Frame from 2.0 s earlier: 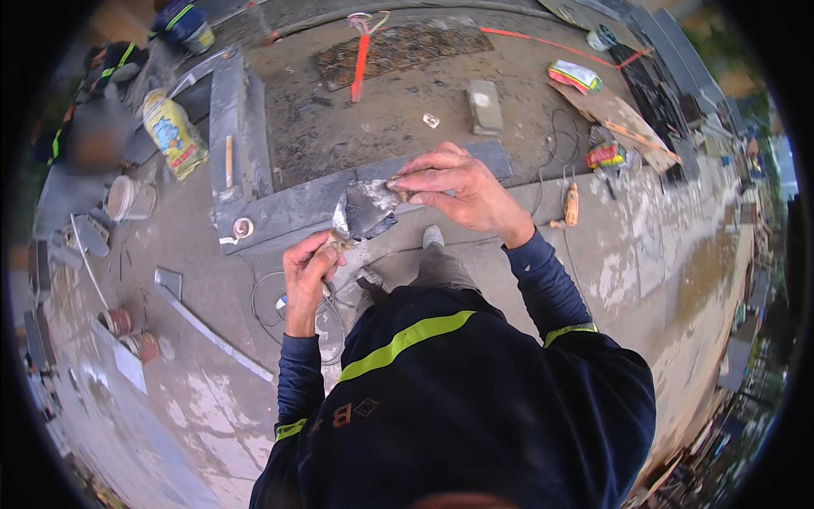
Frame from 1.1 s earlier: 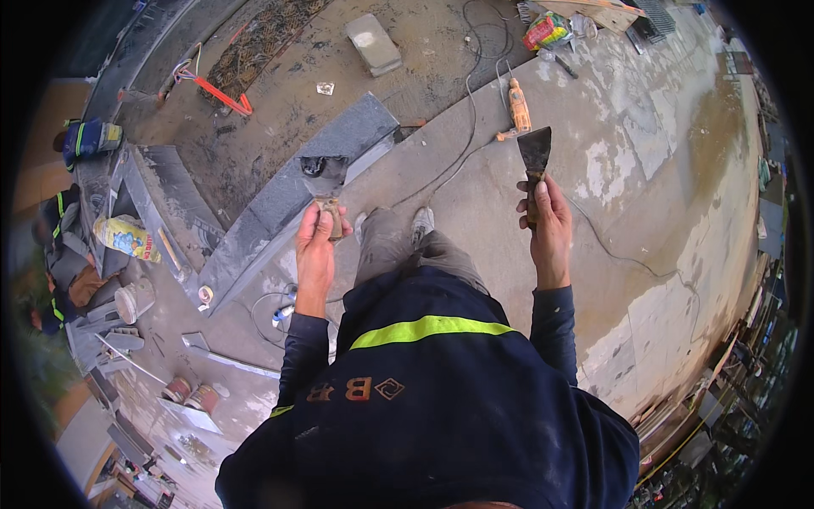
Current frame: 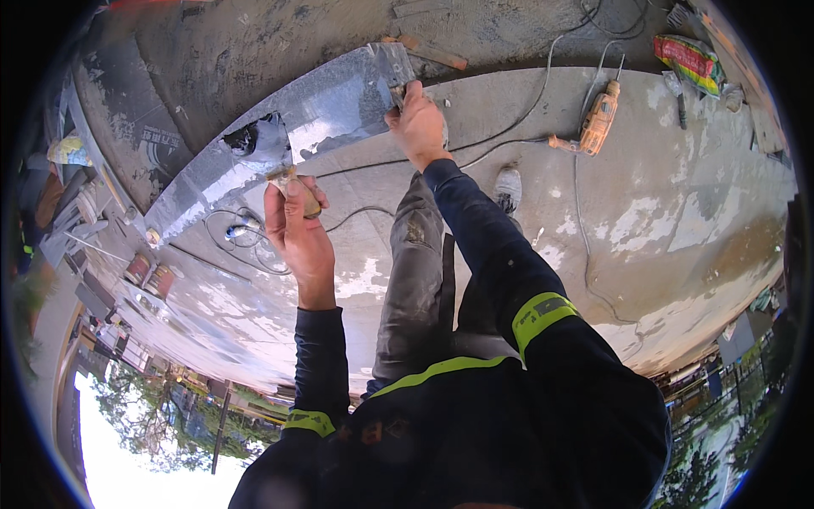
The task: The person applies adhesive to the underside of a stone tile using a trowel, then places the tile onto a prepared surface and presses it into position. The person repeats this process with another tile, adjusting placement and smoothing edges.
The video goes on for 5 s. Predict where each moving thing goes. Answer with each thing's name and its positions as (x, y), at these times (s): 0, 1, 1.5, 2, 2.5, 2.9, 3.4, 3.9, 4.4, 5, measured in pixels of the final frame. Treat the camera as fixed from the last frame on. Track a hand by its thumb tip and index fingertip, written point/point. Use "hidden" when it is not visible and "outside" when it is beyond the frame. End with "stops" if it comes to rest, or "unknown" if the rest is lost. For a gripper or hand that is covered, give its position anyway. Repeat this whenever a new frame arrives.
wide putty knife with black adhesive: (276, 168) (257, 232) (269, 265) (293, 260) (273, 238) (261, 231) (269, 222) (266, 213) (262, 217) (270, 216)
narrow dark putty knife: (399, 97) (426, 52) (387, 84) (382, 87) (399, 78) (385, 84) (401, 56) (394, 74) (385, 79) (395, 80)
left hand: (290, 188)/(292, 170) (265, 242)/(249, 226) (277, 275)/(260, 259) (285, 273)/(275, 259) (266, 253)/(255, 238) (272, 235)/(260, 219) (275, 227)/(265, 213) (282, 216)/(274, 204) (278, 218)/(268, 207) (277, 220)/(266, 206)
right hand: (389, 112)/(408, 93) (415, 73)/(429, 60) (398, 113)/(398, 89) (401, 113)/(398, 89) (406, 103)/(411, 81) (400, 102)/(398, 83) (405, 82)/(418, 62) (398, 105)/(402, 78) (398, 101)/(394, 77) (402, 102)/(411, 80)

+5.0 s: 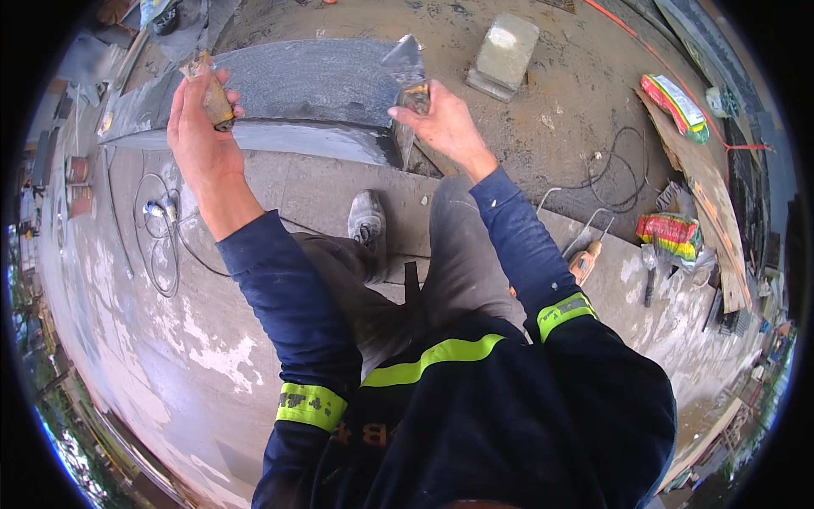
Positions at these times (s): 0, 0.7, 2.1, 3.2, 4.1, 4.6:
wide putty knife with black adhesive: (200, 69) (224, 60) (261, 47) (228, 89) (197, 141) (198, 144)
narrow dark putty knife: (412, 87) (443, 85) (413, 98) (475, 128) (450, 125) (450, 128)
left hand: (202, 71)/(207, 64) (226, 73)/(231, 66) (262, 60)/(264, 55) (227, 105)/(235, 93) (191, 152)/(206, 134) (190, 154)/(211, 137)
right hand: (403, 111)/(424, 102) (424, 105)/(441, 93) (394, 126)/(414, 114) (457, 127)/(459, 127) (454, 126)/(449, 123) (458, 131)/(444, 129)

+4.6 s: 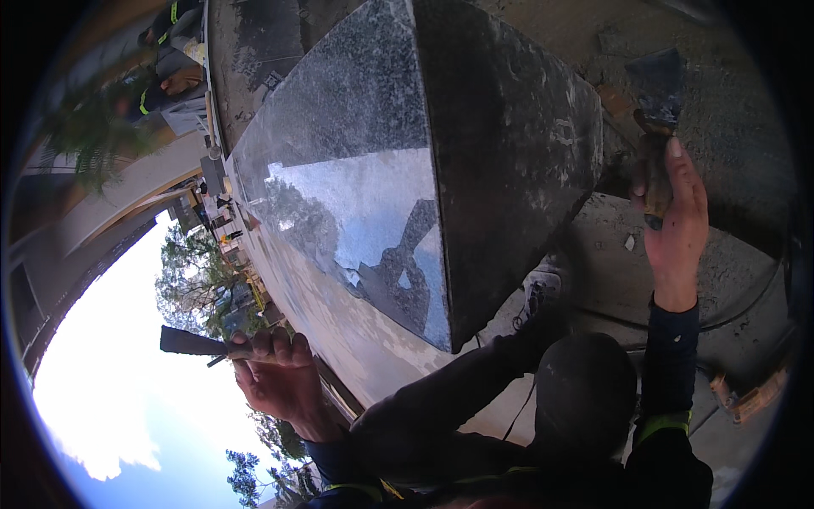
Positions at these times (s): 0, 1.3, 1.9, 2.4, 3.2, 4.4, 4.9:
wide putty knife with black adhesive: (229, 349) (347, 310) (381, 371) (135, 250) (139, 324) (68, 297) (65, 286)
narrow dark putty knife: (656, 131) (701, 456) (652, 487) (615, 298) (448, 363) (497, 254) (425, 148)
left hand: (231, 355)/(235, 337) (347, 355)/(337, 307) (368, 401)/(339, 347) (162, 308)/(151, 238) (140, 371)/(151, 312) (66, 341)/(85, 312) (64, 337)/(79, 285)
right hand: (675, 144)/(645, 129) (702, 460)/(726, 469) (689, 483)/(653, 502) (617, 372)/(642, 287) (422, 409)/(466, 378) (451, 330)/(511, 271) (351, 253)/(446, 243)

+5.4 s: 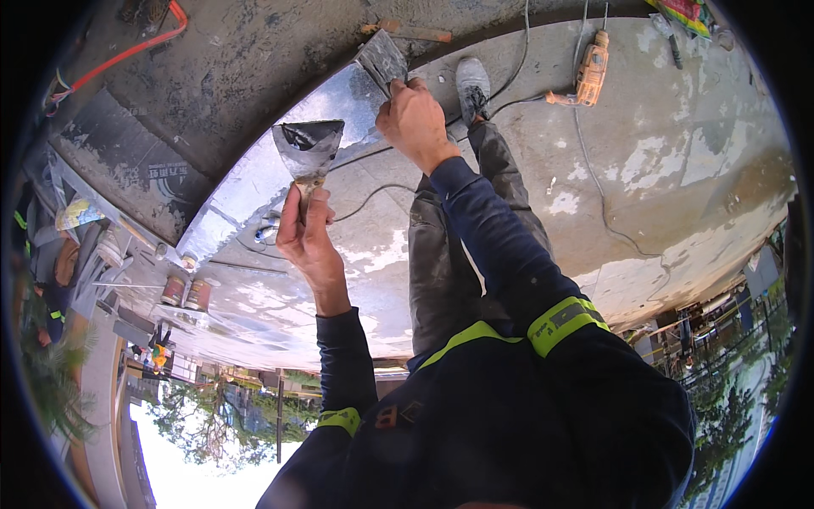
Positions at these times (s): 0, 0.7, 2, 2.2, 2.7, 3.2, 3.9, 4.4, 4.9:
wide putty knife with black adhesive: (308, 176) (322, 169) (329, 178) (331, 179) (342, 179) (337, 182) (346, 173) (378, 121) (354, 135)
narrow dark putty knife: (388, 89) (411, 100) (414, 113) (422, 100) (428, 112) outside (519, 4) (463, 91) (449, 126)
left hand: (320, 194)/(307, 177) (326, 191)/(322, 176) (334, 198)/(328, 184) (335, 200)/(329, 186) (354, 198)/(340, 181) (352, 199)/(335, 181) (352, 194)/(340, 181) (378, 143)/(355, 127) (357, 155)/(339, 141)
right hand: (386, 107)/(393, 96) (424, 110)/(409, 93) (419, 119)/(411, 102) (432, 112)/(420, 97) (438, 117)/(425, 105) (463, 5)/outside (517, 12)/outside (496, 119)/(461, 98) (456, 139)/(450, 120)

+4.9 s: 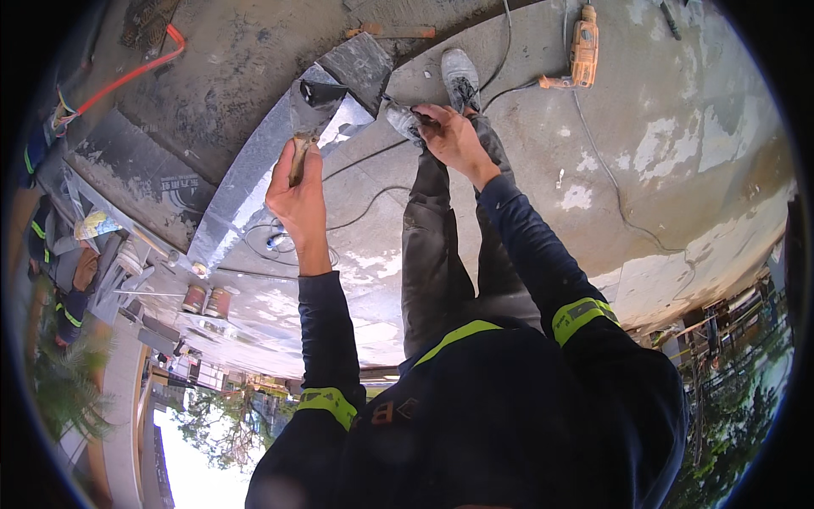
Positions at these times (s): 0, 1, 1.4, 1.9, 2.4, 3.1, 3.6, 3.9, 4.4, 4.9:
wide putty knife with black adhesive: (307, 132) (314, 164) (313, 165) (313, 162) (309, 162) stops
narrow dark putty knife: (416, 115) (385, 132) (384, 117) (388, 124) (388, 128) (390, 124) (390, 125) (384, 123) (385, 120) (383, 112)
left hand: (310, 150)/(294, 140) (321, 182)/(306, 173) (320, 181)/(305, 173) (321, 180)/(306, 169) (317, 179)/(301, 170) (315, 177)/(299, 169) stops
right hand: (425, 127)/(416, 108) (390, 149)/(386, 132) (384, 124)/(379, 113) (388, 134)/(387, 123) (388, 149)/(388, 132) (393, 134)/(389, 121) (392, 140)/(390, 129) (382, 128)/(378, 117) stops

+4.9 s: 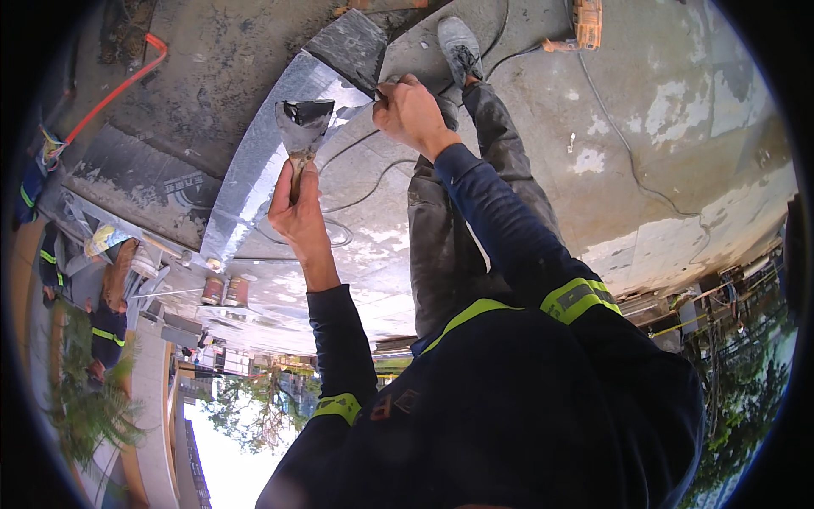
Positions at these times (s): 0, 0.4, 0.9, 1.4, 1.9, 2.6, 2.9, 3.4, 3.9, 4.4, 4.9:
wide putty knife with black adhesive: (301, 151) (300, 152) (295, 156) (289, 159) (285, 159) (280, 173) (286, 179) (294, 175) (305, 160) (349, 172) (330, 219)
narrow dark putty knife: (379, 92) (377, 100) (343, 86) (348, 80) (334, 64) (342, 49) (363, 62) (386, 83) (391, 85) (408, 123) (424, 41)
left hand: (309, 168)/(294, 159) (307, 169)/(293, 160) (305, 173)/(289, 164) (298, 175)/(284, 165) (292, 176)/(280, 165) (289, 189)/(277, 179) (294, 194)/(284, 183) (304, 191)/(289, 182) (313, 180)/(302, 165) (352, 194)/(336, 168) (341, 233)/(334, 215)
right hand: (383, 106)/(379, 94) (379, 106)/(376, 96) (343, 103)/(344, 89) (345, 88)/(342, 73) (330, 74)/(334, 58) (345, 52)/(335, 42) (374, 71)/(355, 59) (397, 88)/(379, 77) (408, 99)/(389, 85) (440, 131)/(402, 122) (443, 45)/(420, 26)

